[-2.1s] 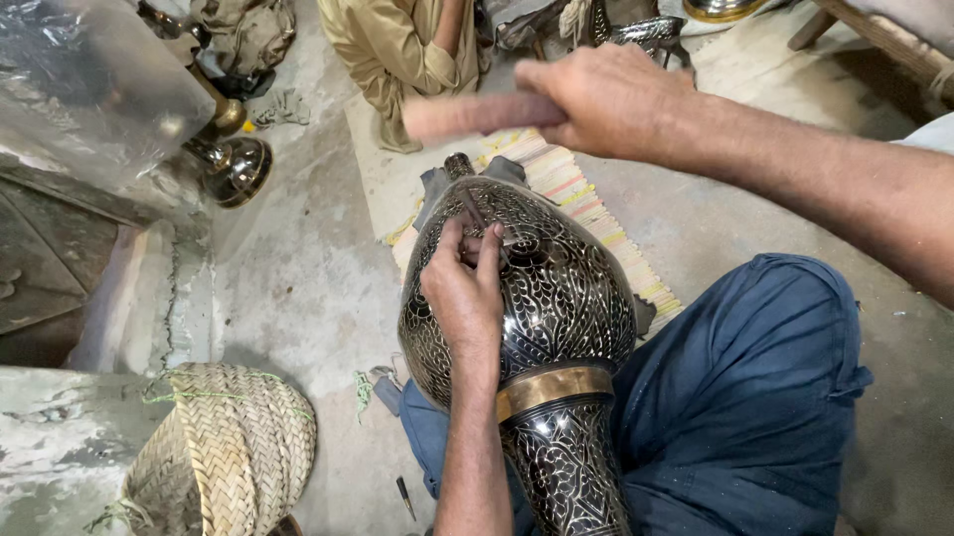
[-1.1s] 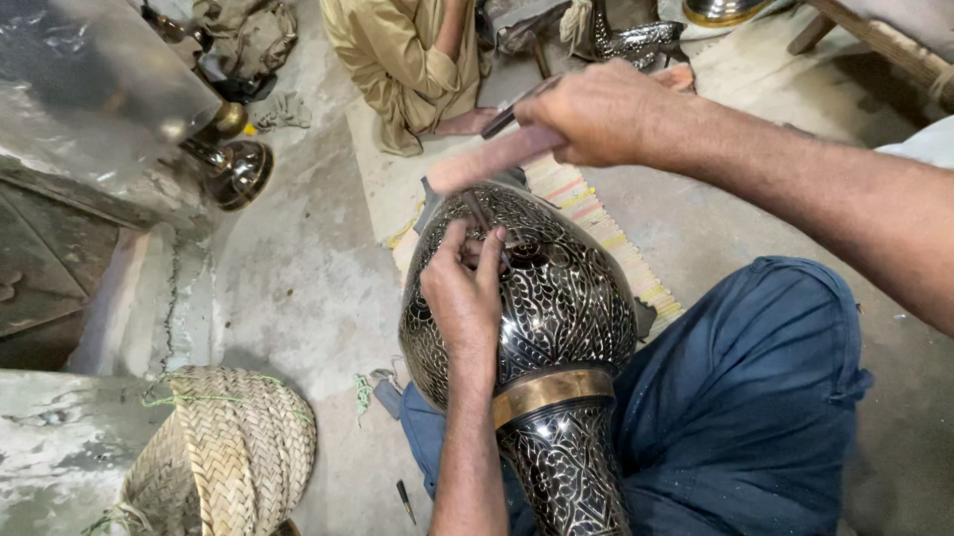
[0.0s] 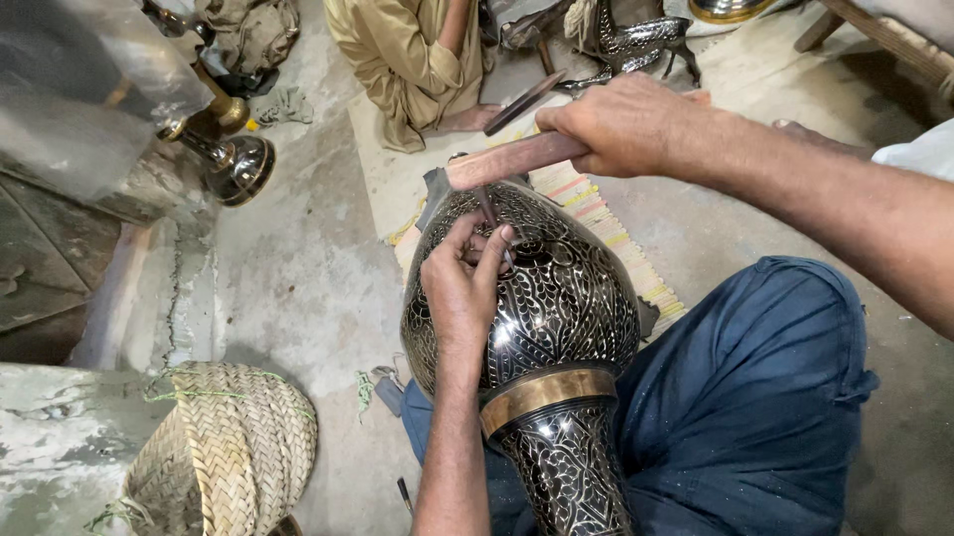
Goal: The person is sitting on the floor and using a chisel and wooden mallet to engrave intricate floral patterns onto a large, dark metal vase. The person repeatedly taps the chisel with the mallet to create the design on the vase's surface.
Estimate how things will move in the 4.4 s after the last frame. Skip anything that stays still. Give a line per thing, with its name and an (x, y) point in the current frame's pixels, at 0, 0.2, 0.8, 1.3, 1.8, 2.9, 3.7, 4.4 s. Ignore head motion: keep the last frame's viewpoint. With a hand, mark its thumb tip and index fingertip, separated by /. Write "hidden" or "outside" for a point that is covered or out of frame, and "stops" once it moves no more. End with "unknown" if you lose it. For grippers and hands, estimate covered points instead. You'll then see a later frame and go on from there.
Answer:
wooden mallet stick: (544, 150) (535, 151) (546, 118) (546, 168) (550, 157) (562, 157) (579, 133) (581, 152)
small metal chisel: (489, 217) (491, 215) (496, 219) (499, 222) (501, 224) (507, 222) stops
left hand: (507, 232)/(495, 216) (509, 231)/(496, 214) (512, 232)/(503, 213) (514, 238)/(506, 217) (514, 238)/(506, 213) (518, 234)/(514, 211) (521, 238)/(519, 209) (522, 237)/(522, 207)
right hand: (582, 163)/(556, 132) (574, 171)/(559, 143) (545, 169)/(540, 135) (565, 189)/(560, 162) (573, 181)/(575, 157) (573, 195)/(580, 169) (572, 183)/(575, 157) (574, 196)/(568, 145)

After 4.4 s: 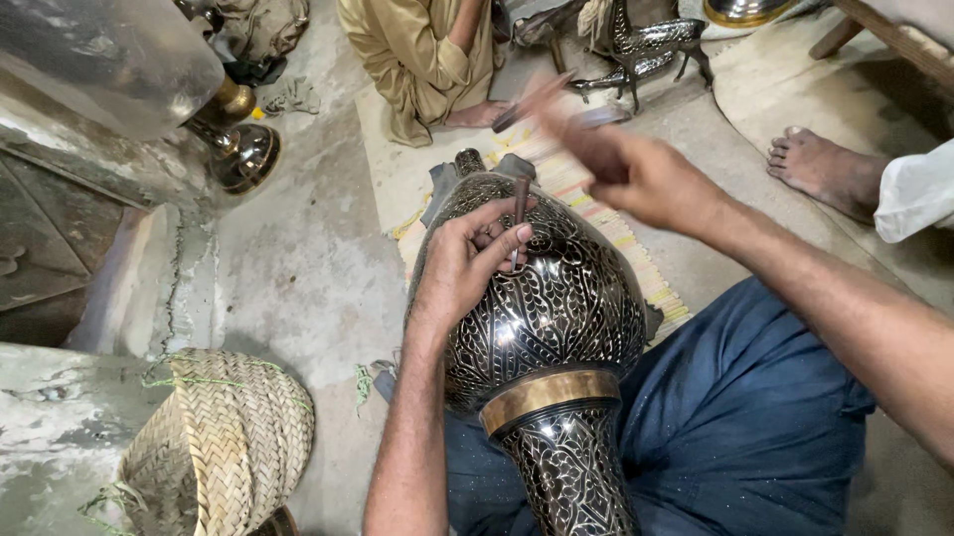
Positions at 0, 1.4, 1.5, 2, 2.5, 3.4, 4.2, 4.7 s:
wooden mallet stick: (593, 149) (566, 104) (566, 110) (563, 153) (568, 148) (545, 138) (578, 82) (562, 108)
small metal chisel: (519, 217) (497, 214) (496, 214) (499, 214) (504, 215) (491, 214) (495, 216) (499, 219)
left hand: (530, 231)/(531, 201) (511, 227)/(502, 208) (507, 227)/(496, 208) (510, 230)/(498, 209) (516, 230)/(501, 211) (503, 228)/(493, 210) stops
right hand: (584, 193)/(580, 141) (553, 158)/(555, 132) (562, 161)/(559, 128) (593, 173)/(570, 131) (591, 177)/(574, 140) (558, 182)/(532, 141) (550, 130)/(558, 108) (557, 159)/(548, 119)

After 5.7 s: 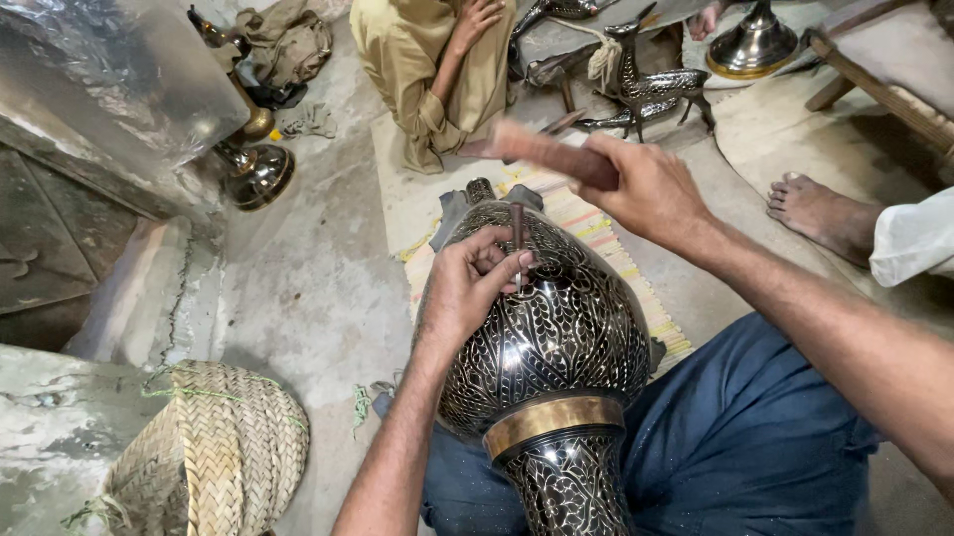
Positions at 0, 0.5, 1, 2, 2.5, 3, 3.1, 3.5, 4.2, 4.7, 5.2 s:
wooden mallet stick: (578, 164) (577, 194) (581, 193) (606, 170) (597, 201) (595, 195) (584, 229) (553, 171) (548, 150) (552, 142) (557, 162)
small metal chisel: (519, 243) (522, 243) (524, 241) (529, 238) (532, 239) (500, 231) (491, 234) (486, 227) (497, 219) (499, 217) (507, 219)
left hand: (527, 256)/(520, 236) (530, 257)/(528, 239) (530, 256)/(529, 237) (533, 254)/(539, 228) (537, 253)/(542, 226) (515, 236)/(511, 214) (507, 243)/(496, 232) (504, 238)/(491, 232) (513, 232)/(497, 218) (516, 231)/(500, 219) (522, 229)/(508, 216)
right hand: (583, 192)/(597, 171) (606, 217)/(599, 188) (600, 217)/(592, 167) (606, 214)/(607, 161) (615, 222)/(618, 186) (617, 222)/(619, 188) (603, 240)/(594, 217) (577, 183)/(567, 158) (567, 167)/(554, 133) (582, 155)/(570, 128) (586, 181)/(571, 154)

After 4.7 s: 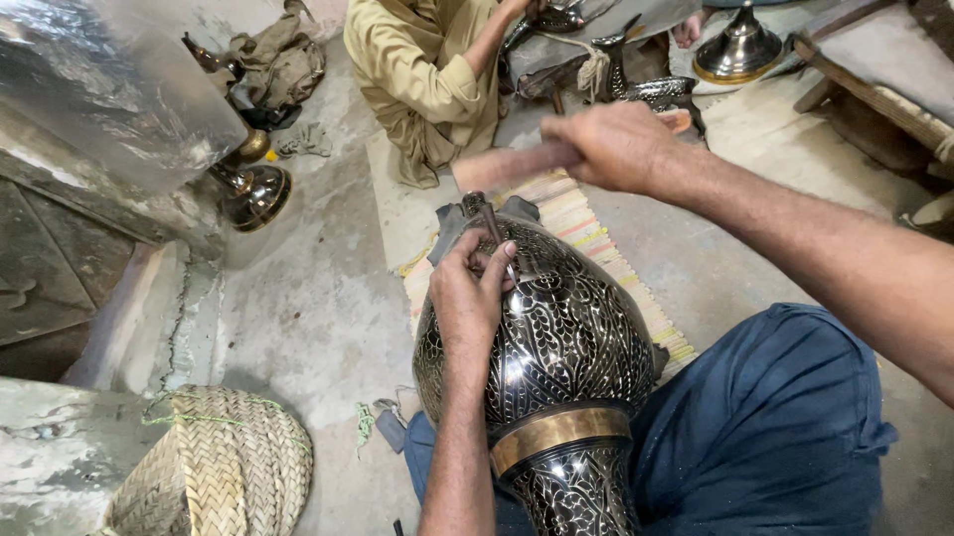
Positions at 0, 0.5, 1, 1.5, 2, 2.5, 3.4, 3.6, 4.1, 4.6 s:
wooden mallet stick: (544, 158) (550, 177) (548, 177) (558, 151) (547, 190) (544, 171) (509, 153) (516, 175) (506, 166) (501, 161)
small metal chisel: (495, 235) (503, 237) (504, 237) (503, 238) (504, 242) (501, 239) (474, 250) stops
left hand: (513, 248)/(495, 237) (518, 246)/(504, 234) (519, 246)/(504, 233) (516, 251)/(501, 234) (515, 252)/(501, 233) (512, 253)/(500, 234) (492, 259)/(477, 255) stops
right hand: (574, 169)/(561, 144) (579, 196)/(563, 169) (574, 195)/(563, 162) (561, 196)/(560, 165) (576, 209)/(558, 178) (562, 201)/(557, 168) (542, 169)/(526, 145) (545, 183)/(522, 163) (537, 180)/(516, 156) (528, 179)/(514, 161)

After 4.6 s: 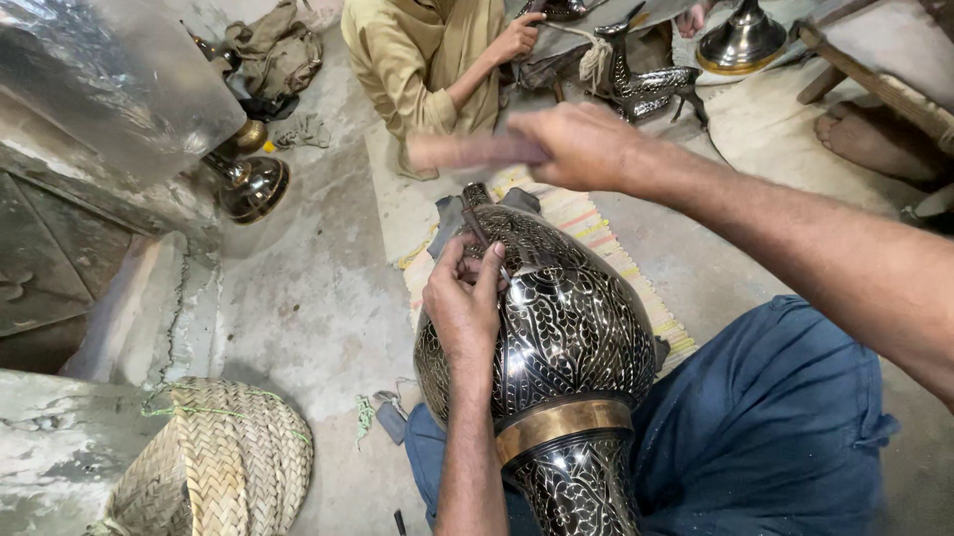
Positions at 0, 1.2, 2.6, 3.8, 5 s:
wooden mallet stick: (507, 150) (533, 171) (509, 172) (502, 162) (508, 147)
right hand: (534, 169)/(520, 150) (567, 177)/(537, 153) (533, 184)/(518, 160) (537, 181)/(515, 150) (531, 191)/(525, 161)

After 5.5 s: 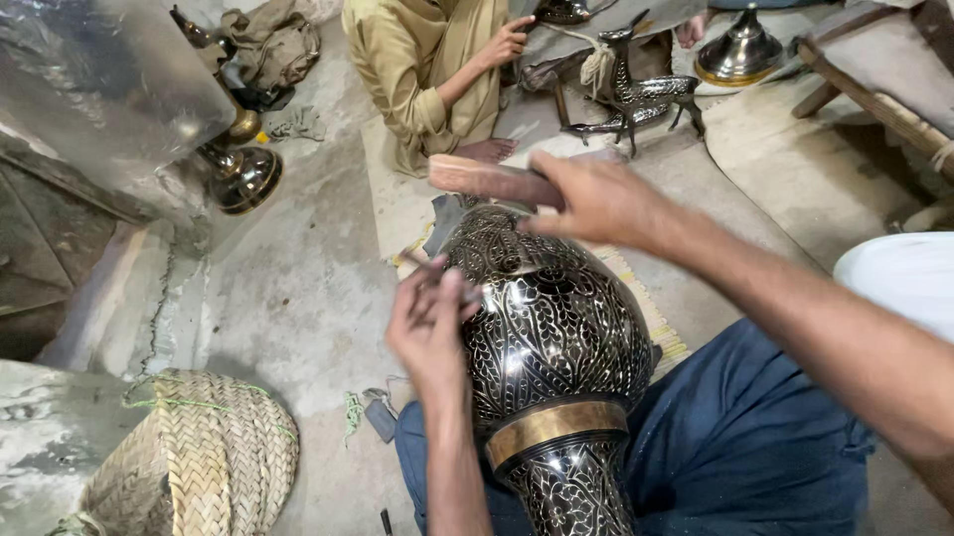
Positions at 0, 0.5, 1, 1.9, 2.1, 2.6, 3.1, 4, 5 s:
wooden mallet stick: (522, 186) (634, 223) (731, 316) (593, 222) (541, 209) (544, 180) (560, 200) (558, 207) (560, 120)
small metal chisel: (437, 275) (416, 443) (456, 392) (488, 293) (489, 285) (498, 277) (501, 275) stops
left hand: (450, 280)/(441, 265) (427, 441)/(420, 426) (465, 395)/(451, 368) (506, 303)/(485, 282) (509, 298)/(486, 279) (514, 296)/(498, 272) (517, 294)/(501, 266) (518, 292)/(501, 266) (516, 280)/(506, 258)
right hand: (532, 228)/(546, 192) (603, 261)/(635, 234) (694, 343)/(706, 325) (602, 253)/(592, 211) (565, 225)/(546, 189) (566, 188)/(557, 156) (590, 204)/(578, 171) (575, 218)/(576, 193) (536, 177)/(552, 147)

